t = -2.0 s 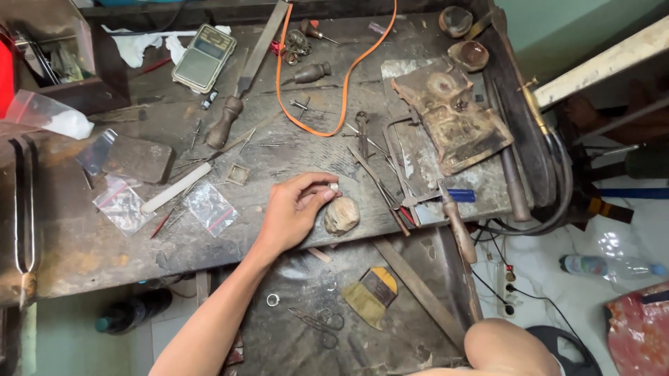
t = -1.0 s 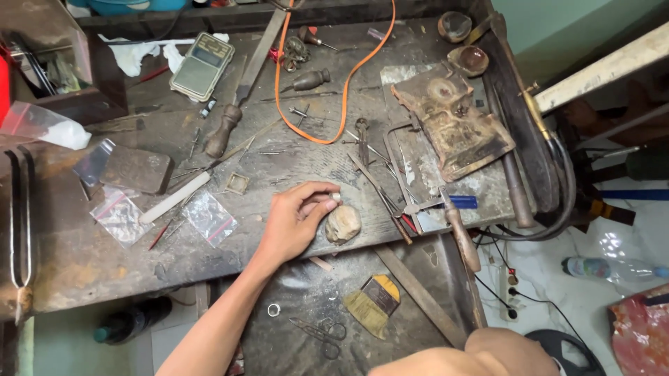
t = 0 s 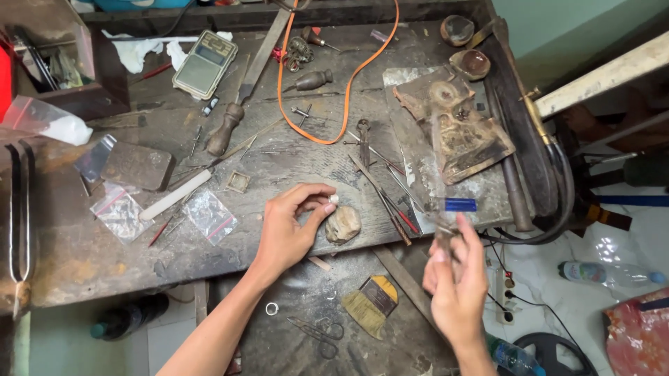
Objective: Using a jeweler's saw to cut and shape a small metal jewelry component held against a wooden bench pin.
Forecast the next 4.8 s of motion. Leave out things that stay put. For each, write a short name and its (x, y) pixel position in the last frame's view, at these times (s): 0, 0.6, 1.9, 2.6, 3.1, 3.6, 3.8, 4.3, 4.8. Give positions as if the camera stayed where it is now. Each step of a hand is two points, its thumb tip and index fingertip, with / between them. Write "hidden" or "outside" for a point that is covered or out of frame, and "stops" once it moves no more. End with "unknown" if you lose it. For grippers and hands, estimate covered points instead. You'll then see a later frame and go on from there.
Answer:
jeweler's saw with wooden handle: (433, 217) (382, 232) (384, 230) (348, 240) (343, 238) (341, 237) (341, 237) (334, 238) (332, 236)
small metal jewelry component: (333, 198) (341, 216) (307, 194) (327, 228) stops
left hand: (333, 206)/(334, 195) (341, 224)/(343, 212) (315, 205)/(309, 192) (323, 233)/(326, 230) stops
right hand: (438, 254)/(454, 220) (381, 289)/(380, 266) (385, 287)/(386, 266) (356, 292)/(353, 272) (350, 291)/(347, 272) (346, 290)/(344, 270) (346, 290)/(345, 271) (342, 287)/(342, 272) (341, 286)/(336, 287)

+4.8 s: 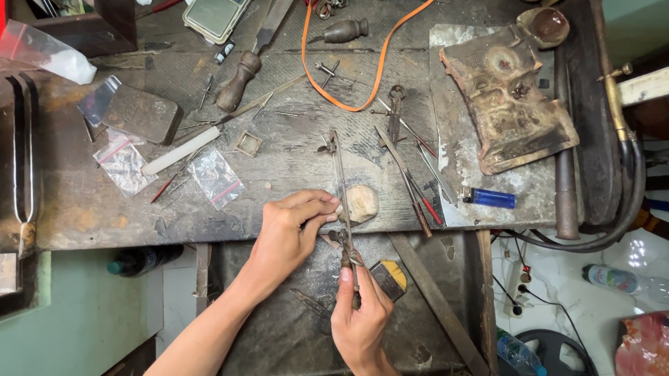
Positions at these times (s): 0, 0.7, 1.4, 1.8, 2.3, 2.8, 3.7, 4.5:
jeweler's saw with wooden handle: (345, 218) (337, 223) (339, 235) (356, 243) (346, 220) (346, 223) (347, 222) (348, 252)
right hand: (347, 272)/(342, 271) (346, 272)/(347, 248) (345, 285)/(349, 260) (352, 296)/(358, 271) (348, 275)/(350, 257) (346, 280)/(350, 261) (350, 278)/(356, 256) (349, 305)/(349, 292)

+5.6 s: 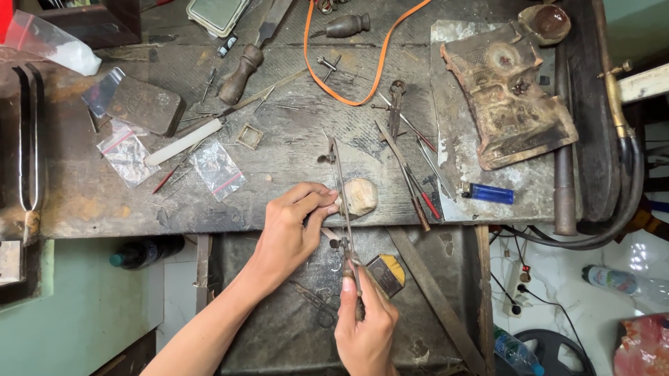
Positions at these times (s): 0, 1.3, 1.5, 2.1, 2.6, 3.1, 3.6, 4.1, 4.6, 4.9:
jeweler's saw with wooden handle: (347, 229) (346, 227) (346, 242) (348, 218) (346, 222) (352, 246) (348, 218) (346, 221) (356, 247) (350, 220)
right hand: (347, 284)/(353, 262) (346, 282)/(352, 261) (344, 296)/(348, 278) (350, 274)/(357, 254) (348, 278)/(355, 256) (348, 299)/(348, 284) (349, 272)/(358, 252) (347, 277)/(355, 258) (350, 300)/(349, 290) (351, 276)/(358, 255)

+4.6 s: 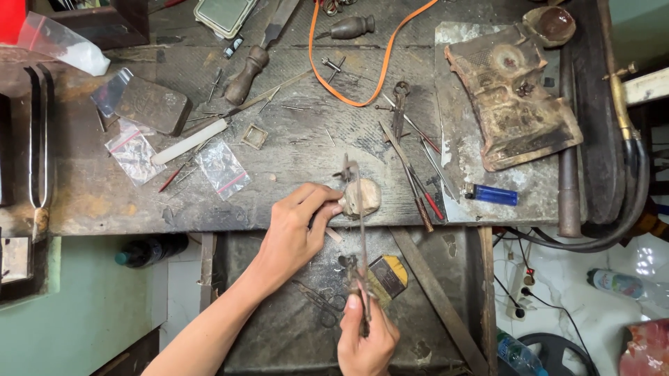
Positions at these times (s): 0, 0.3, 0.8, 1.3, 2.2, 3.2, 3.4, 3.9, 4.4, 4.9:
jeweler's saw with wooden handle: (359, 248) (353, 221) (349, 219) (354, 218) (348, 222) (352, 216) (349, 214) (349, 221) (359, 241) (350, 216)
right hand: (353, 300)/(351, 290) (353, 276)/(361, 255) (351, 274)/(359, 254) (355, 274)/(363, 254) (348, 276)/(352, 257) (354, 272)/(361, 254) (352, 269)/(357, 250) (351, 279)/(358, 257) (354, 294)/(355, 279) (352, 272)/(360, 252)

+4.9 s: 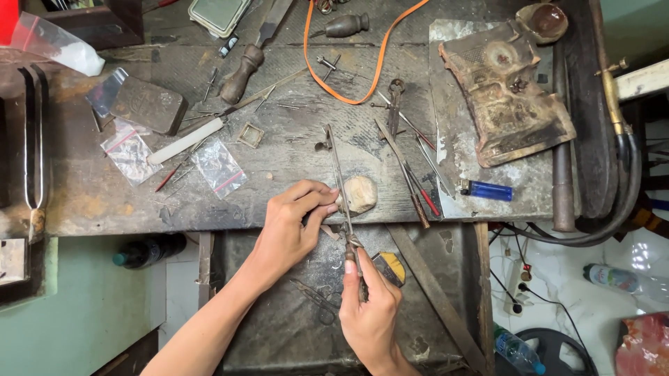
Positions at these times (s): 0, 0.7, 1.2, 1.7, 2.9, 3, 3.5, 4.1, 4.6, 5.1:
jeweler's saw with wooden handle: (347, 213) (348, 245) (347, 214) (345, 219) (351, 213) (350, 211) (354, 211) (347, 214) (357, 240) (345, 211)
right hand: (349, 268)/(357, 248) (344, 297)/(347, 280) (350, 268)/(357, 247) (346, 274)/(354, 253) (349, 266)/(350, 243) (349, 266)/(350, 242) (351, 266)/(353, 240) (344, 269)/(345, 248) (349, 292)/(357, 270) (348, 265)/(357, 245)

